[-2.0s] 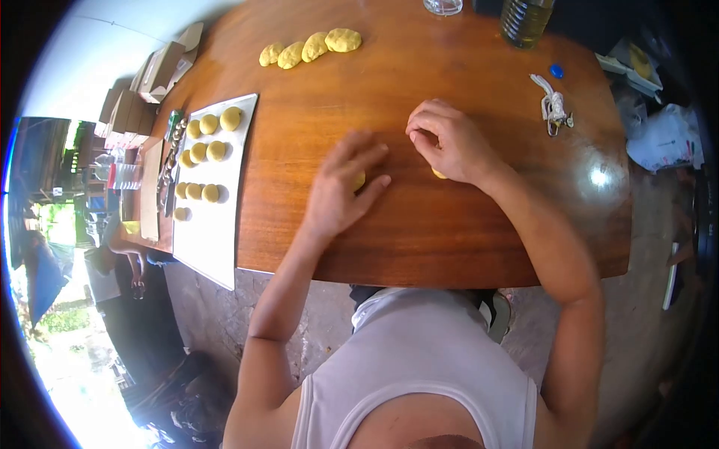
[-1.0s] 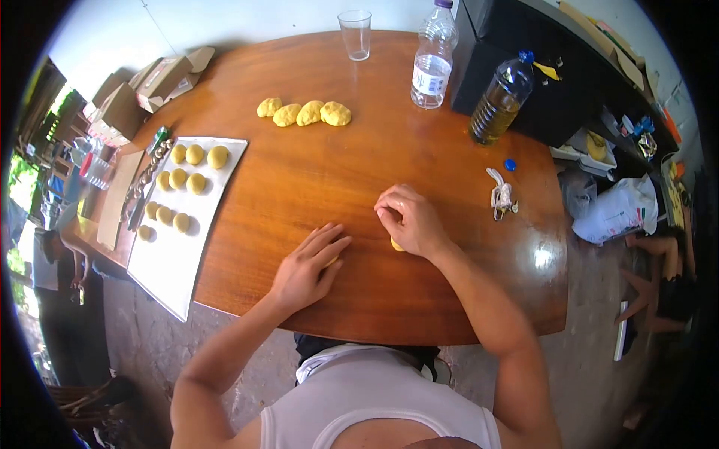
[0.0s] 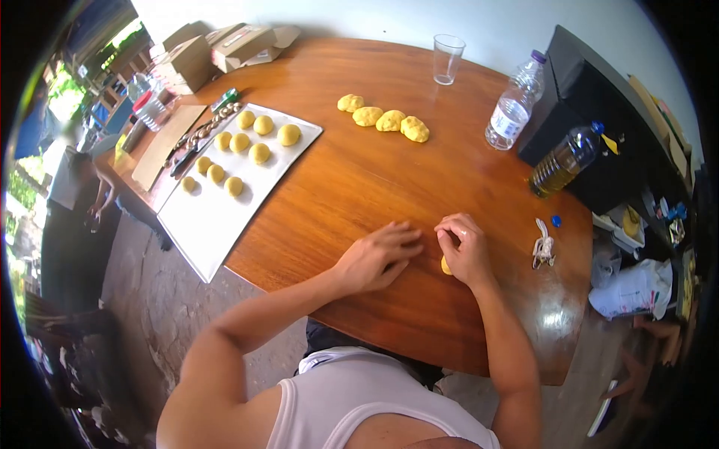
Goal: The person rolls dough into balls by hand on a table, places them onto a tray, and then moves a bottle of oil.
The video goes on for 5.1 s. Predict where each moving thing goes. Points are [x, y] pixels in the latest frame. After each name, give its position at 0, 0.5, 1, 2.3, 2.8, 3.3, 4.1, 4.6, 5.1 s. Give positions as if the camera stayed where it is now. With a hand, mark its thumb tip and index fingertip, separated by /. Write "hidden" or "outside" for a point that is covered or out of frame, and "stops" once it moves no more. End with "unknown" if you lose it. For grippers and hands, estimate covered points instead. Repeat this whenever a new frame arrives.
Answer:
smooth yellow dough ball: hidden hidden hidden [391, 236] [386, 236] [387, 236] [401, 253] [388, 250] [348, 256]
creased yellow dough ball: [447, 266] [447, 266] [447, 266] [422, 254] hidden hidden [494, 241] hidden hidden
left hand: [405, 262]/[420, 247] [406, 260]/[418, 236] [422, 216]/[420, 190] [399, 245]/[409, 207] [394, 249]/[409, 212] [397, 247]/[412, 201] [417, 253]/[433, 233] [401, 248]/[414, 230] [358, 259]/[364, 241]
right hand: [442, 232]/[441, 231] [441, 228]/[440, 228] [441, 226]/[439, 225] [409, 247]/[414, 226] [404, 277]/[409, 254] [405, 260]/[406, 234] [488, 234]/[486, 231] stops

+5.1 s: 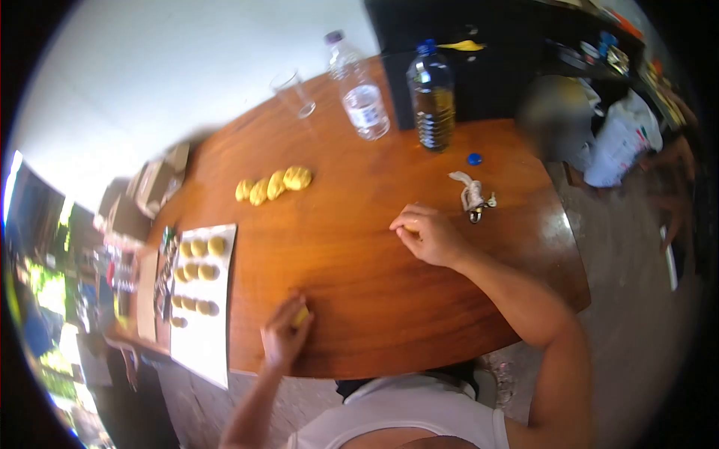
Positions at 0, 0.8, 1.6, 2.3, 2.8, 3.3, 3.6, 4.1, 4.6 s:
smooth yellow dough ball: [299, 318] hidden [302, 337] [309, 328] [331, 325] [317, 306] [309, 295] [302, 324] [300, 320]
left hand: [309, 315]/[304, 299] [346, 279]/[348, 256] [314, 349]/[309, 324] [322, 332]/[320, 313] [346, 342]/[346, 323] [330, 324]/[322, 319] [319, 291]/[311, 285] [311, 326]/[301, 313] [338, 339]/[337, 315]
right hand: [400, 232]/[396, 230] [399, 230]/[393, 225] [399, 228]/[392, 222] [400, 228]/[393, 218] [409, 224]/[401, 216] [408, 227]/[401, 218] [407, 226]/[400, 217] [405, 228]/[398, 219] [404, 233]/[395, 222]

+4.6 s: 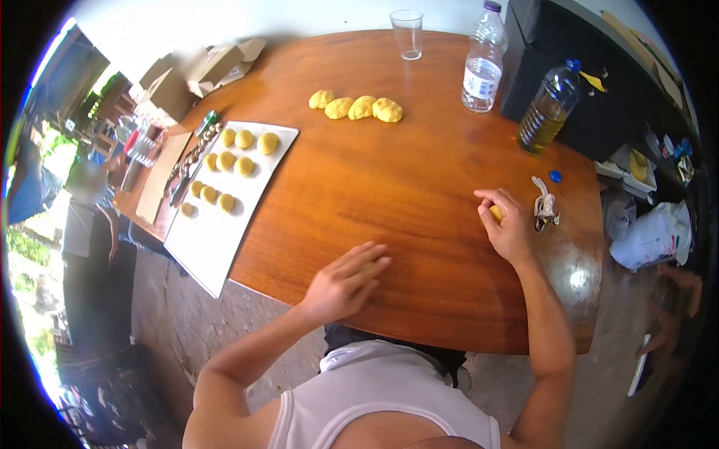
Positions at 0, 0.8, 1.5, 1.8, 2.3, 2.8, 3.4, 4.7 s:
smooth yellow dough ball: [340, 252] [338, 244] [369, 247] [369, 248] [368, 250] [368, 251] [378, 276] [360, 253]
left hand: [375, 286]/[385, 261] [341, 241]/[339, 220] [377, 225]/[380, 196] [445, 268]/[447, 231] [435, 213]/[433, 184] [368, 253]/[362, 223] [383, 289]/[380, 255] [352, 272]/[346, 226]

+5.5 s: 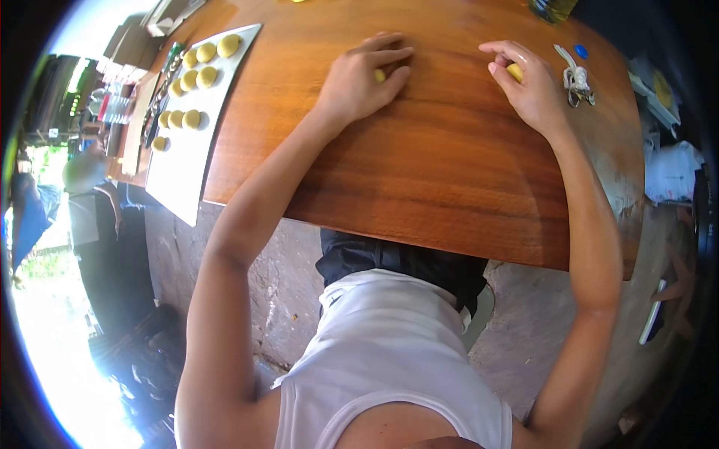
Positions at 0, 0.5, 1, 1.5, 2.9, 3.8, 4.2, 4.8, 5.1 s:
smooth yellow dough ball: [379, 75] [381, 95] [395, 88] [375, 98] [376, 157] hidden hidden hidden [375, 113]
left hand: [402, 74]/[404, 50] [399, 89]/[396, 74] [415, 90]/[409, 73] [389, 94]/[383, 76] [378, 161]/[388, 127] [411, 139]/[427, 121] [411, 101]/[422, 79] [415, 138]/[426, 106] [380, 112]/[376, 94]

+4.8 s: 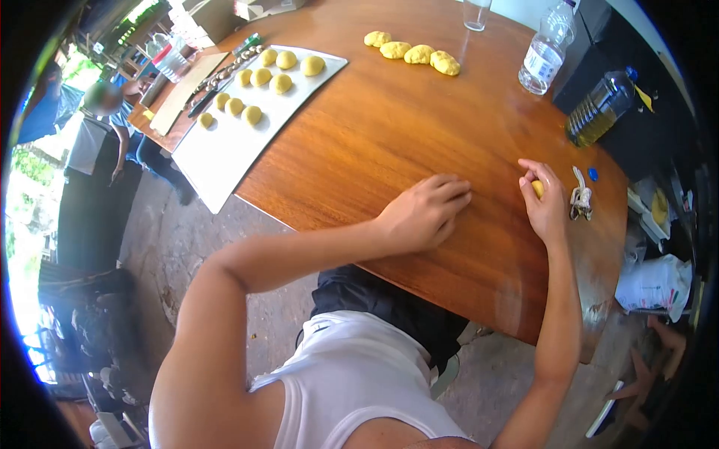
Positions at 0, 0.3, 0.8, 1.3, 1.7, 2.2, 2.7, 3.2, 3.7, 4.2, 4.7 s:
smooth yellow dough ball: hidden [419, 183] [423, 190] [395, 199] hidden hidden hidden hidden hidden [433, 207] [440, 207]
left hand: [449, 215]/[466, 193] [430, 186]/[432, 169] [436, 198]/[443, 185] [405, 204]/[408, 192] [429, 234]/[438, 216] [441, 242]/[462, 225] [457, 229]/[472, 215] [465, 202]/[476, 186] [472, 199]/[483, 184] [441, 105]/[445, 97] [441, 122]/[441, 122]
right hand: [525, 180]/[524, 162] [523, 180]/[522, 164] [524, 180]/[521, 163] [523, 181]/[520, 163] [524, 181]/[522, 163] [524, 181]/[522, 163] [524, 181]/[522, 163] [524, 181]/[523, 164] [524, 181]/[522, 163] [523, 182]/[521, 170] [425, 214]/[420, 178]

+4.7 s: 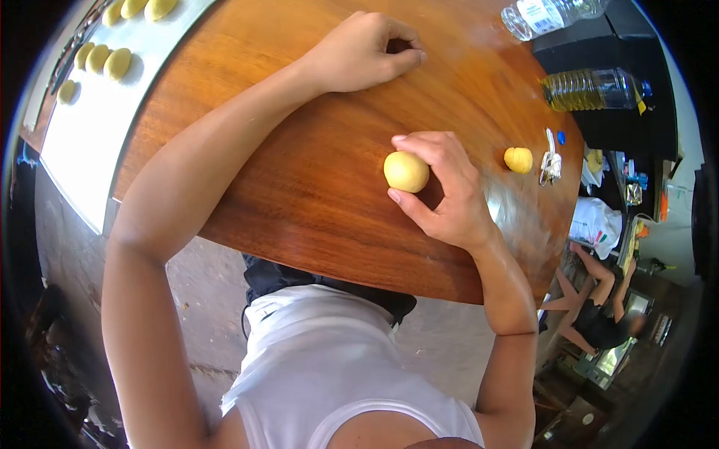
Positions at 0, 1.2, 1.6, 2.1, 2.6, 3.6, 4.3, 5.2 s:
smooth yellow dough ball: [406, 172] [406, 175] [406, 175] [395, 170] [401, 176] hidden [64, 108] [71, 99]
left hand: [420, 56]/[415, 54] [369, 164]/[356, 111] [392, 152]/[378, 106] [405, 193]/[412, 138] [404, 195]/[415, 158] [409, 180]/[419, 163] [69, 118]/[72, 94] [79, 108]/[78, 82]
right hand: [396, 191]/[396, 146] [423, 176]/[426, 172] [426, 176]/[423, 171] [434, 170]/[432, 153] [442, 164]/[441, 156] [449, 163]/[447, 157] [442, 159]/[434, 159] [518, 148]/[515, 137]

